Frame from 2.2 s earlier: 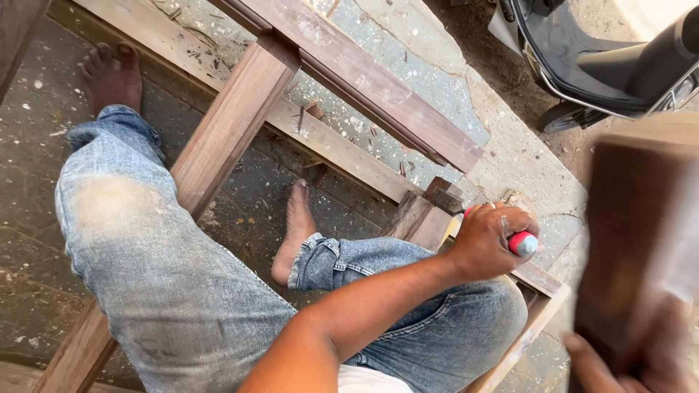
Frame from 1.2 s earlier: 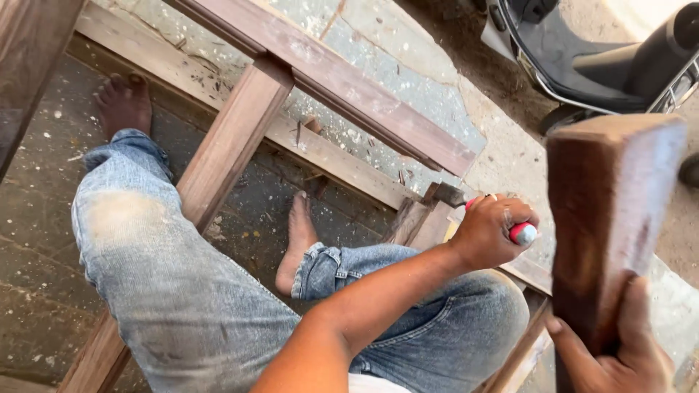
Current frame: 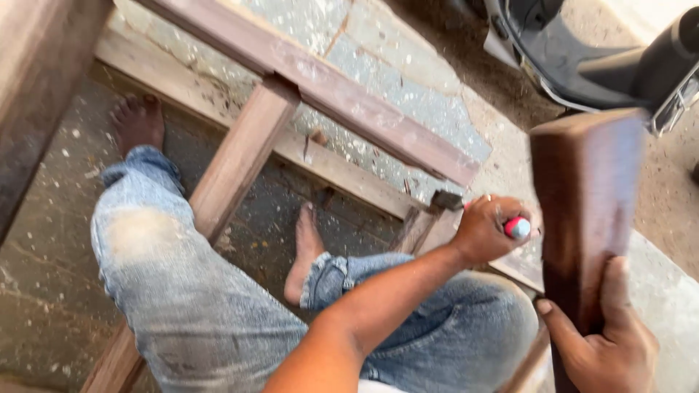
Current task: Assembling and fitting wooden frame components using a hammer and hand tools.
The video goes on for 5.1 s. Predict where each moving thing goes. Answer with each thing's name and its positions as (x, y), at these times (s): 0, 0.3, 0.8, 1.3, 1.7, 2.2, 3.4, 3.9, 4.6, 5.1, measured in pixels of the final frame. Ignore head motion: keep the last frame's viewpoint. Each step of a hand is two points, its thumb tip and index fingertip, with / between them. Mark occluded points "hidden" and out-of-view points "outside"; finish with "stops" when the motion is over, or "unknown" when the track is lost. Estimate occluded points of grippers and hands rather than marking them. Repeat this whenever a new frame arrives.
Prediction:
chisel with red and blue handle: (495, 218) (492, 215) (497, 226) (485, 232) (455, 215) (484, 219) (522, 166) (504, 160) (511, 155) (495, 156)
dark wooden mallet club: (582, 240) (575, 242) (579, 249) (553, 249) (517, 245) (559, 278) (539, 194) (528, 186) (528, 184) (520, 179)
left hand: (532, 235)/(524, 221) (526, 231)/(523, 219) (532, 240)/(532, 237) (516, 245)/(513, 233) (506, 247)/(505, 231) (516, 227)/(503, 219) (366, 197)/(378, 185) (385, 189)/(370, 185) (399, 214)/(390, 179) (393, 218)/(380, 188)
right hand: (537, 300)/(601, 255) (532, 295)/(595, 248) (540, 316)/(613, 264) (519, 311)/(573, 262) (503, 303)/(549, 252) (526, 323)/(559, 288) (524, 216)/(502, 193) (520, 208)/(498, 186) (527, 196)/(499, 177) (524, 192)/(492, 176)

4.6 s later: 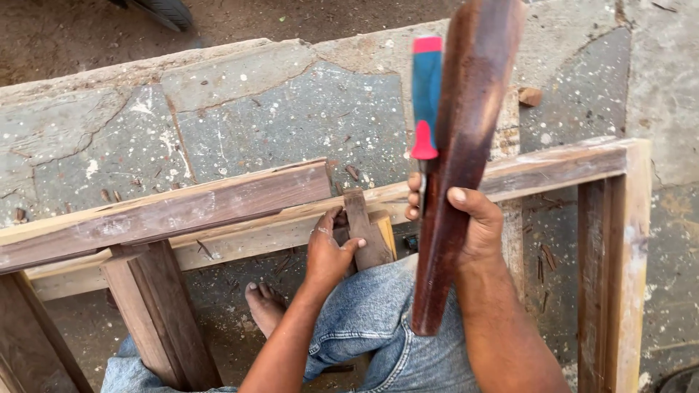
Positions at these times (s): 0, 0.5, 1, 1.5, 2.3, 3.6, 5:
chisel with red and blue handle: (425, 120) (416, 110) (512, 158) (511, 292) (481, 273) (472, 322) (472, 322)
dark wooden mallet club: (459, 158) (453, 150) (523, 200) (524, 311) (500, 264) (512, 274) (501, 307)
left hand: (366, 242)/(340, 208) (365, 246)/(341, 218) (359, 249)/(337, 223) (299, 265)/(284, 250) outside outside/(39, 381) (143, 284)/(83, 270)
right hand: (449, 194)/(423, 164) (452, 180)/(421, 160) (535, 225)/(494, 170) (509, 324)/(525, 302) (479, 288)/(497, 275) (500, 286)/(536, 276) unknown

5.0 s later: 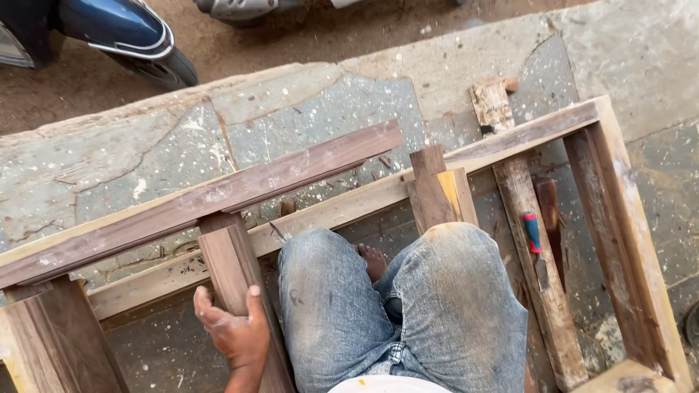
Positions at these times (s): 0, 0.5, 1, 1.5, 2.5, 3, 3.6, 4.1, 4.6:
wooden rail with mortise slots: (208, 202) (208, 202) (208, 202) (168, 238) (170, 248) (247, 210) (263, 216) (285, 203) (180, 238)
long wooden beam with tenon and yellow streak: (442, 205) (471, 297) (520, 388) outside outside outside (568, 363) (561, 355) (468, 283)
left hand: (257, 290)/(204, 287) (252, 308)/(211, 305) (240, 304)/(192, 301) (309, 236)/(281, 165) (355, 221)/(328, 174) (370, 146)/(352, 152) (397, 141)/(381, 162) (404, 133)/(383, 150) (411, 131)/(382, 150)

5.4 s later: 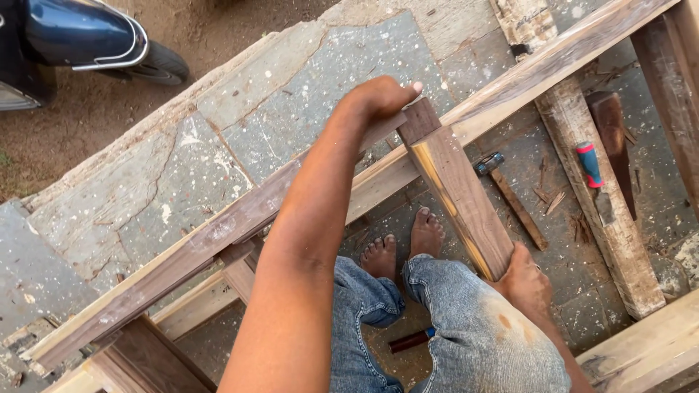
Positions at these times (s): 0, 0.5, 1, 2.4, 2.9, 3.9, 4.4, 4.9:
wooden rail with mortise slots: (227, 229) (211, 242) (201, 229) (212, 242) (201, 230) (278, 262) (299, 247) (308, 240)
long wooden beam with tenon and yellow streak: (497, 260) (495, 260) (528, 269) outside stops
left hand: (420, 83)/(399, 99) (351, 83)/(336, 74) (203, 282)/(159, 231) (143, 289)/(114, 262) (152, 285)/(107, 269) (170, 297)/(169, 245) (288, 314)/(254, 230) (289, 298)/(271, 228)
right hand: (472, 279)/(517, 248) (477, 276)/(515, 249) (506, 280)/(551, 256) (323, 190)/(298, 171) (307, 173)/(288, 159) (412, 253)/(398, 214) (420, 317)/(427, 268) (424, 228)/(441, 229)

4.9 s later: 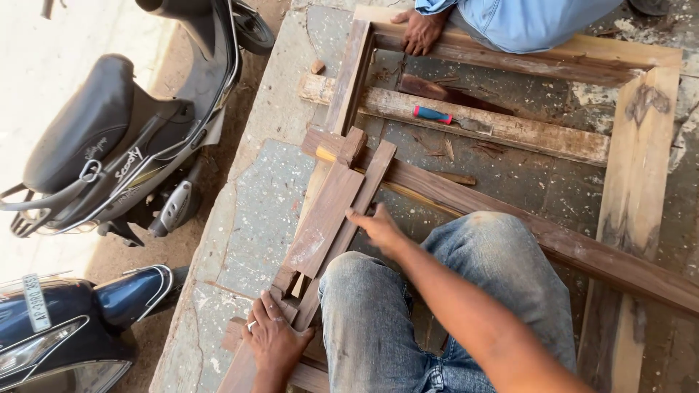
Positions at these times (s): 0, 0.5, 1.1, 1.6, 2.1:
wooden rail with mortise slots: (289, 284) (291, 285) (275, 286) (273, 301) (274, 290)
left hand: (313, 334)/(261, 295) (292, 339)/(254, 296) (275, 316)/(239, 303) (273, 307)/(247, 304) (270, 298)/(244, 298)
right hand: (349, 214)/(379, 207) (340, 227)/(350, 215) (398, 185)/(375, 198) (431, 173)/(395, 185) (582, 213)/(475, 204)

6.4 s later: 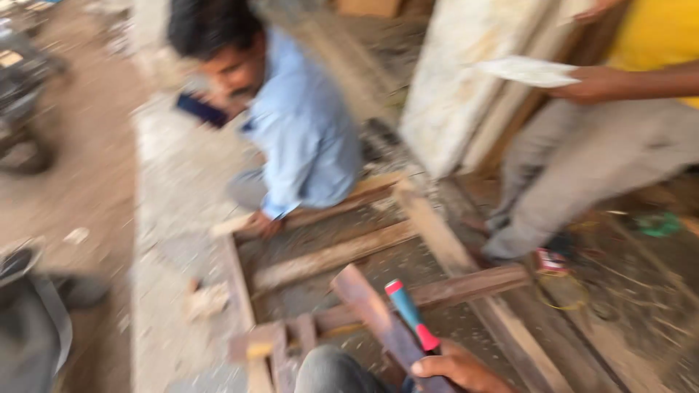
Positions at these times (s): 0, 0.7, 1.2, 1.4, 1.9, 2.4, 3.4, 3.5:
chisel with red and blue handle: (415, 322) (283, 369) (208, 367) (235, 350) (223, 352) (272, 355) (276, 358) (275, 350)
dark wooden mallet club: (388, 327) (289, 325) (407, 372) outside outside outside outside outside
right hand: (416, 372)/(400, 360) (310, 366)/(314, 341) (398, 380)/(394, 369) outside outside outside outside outside

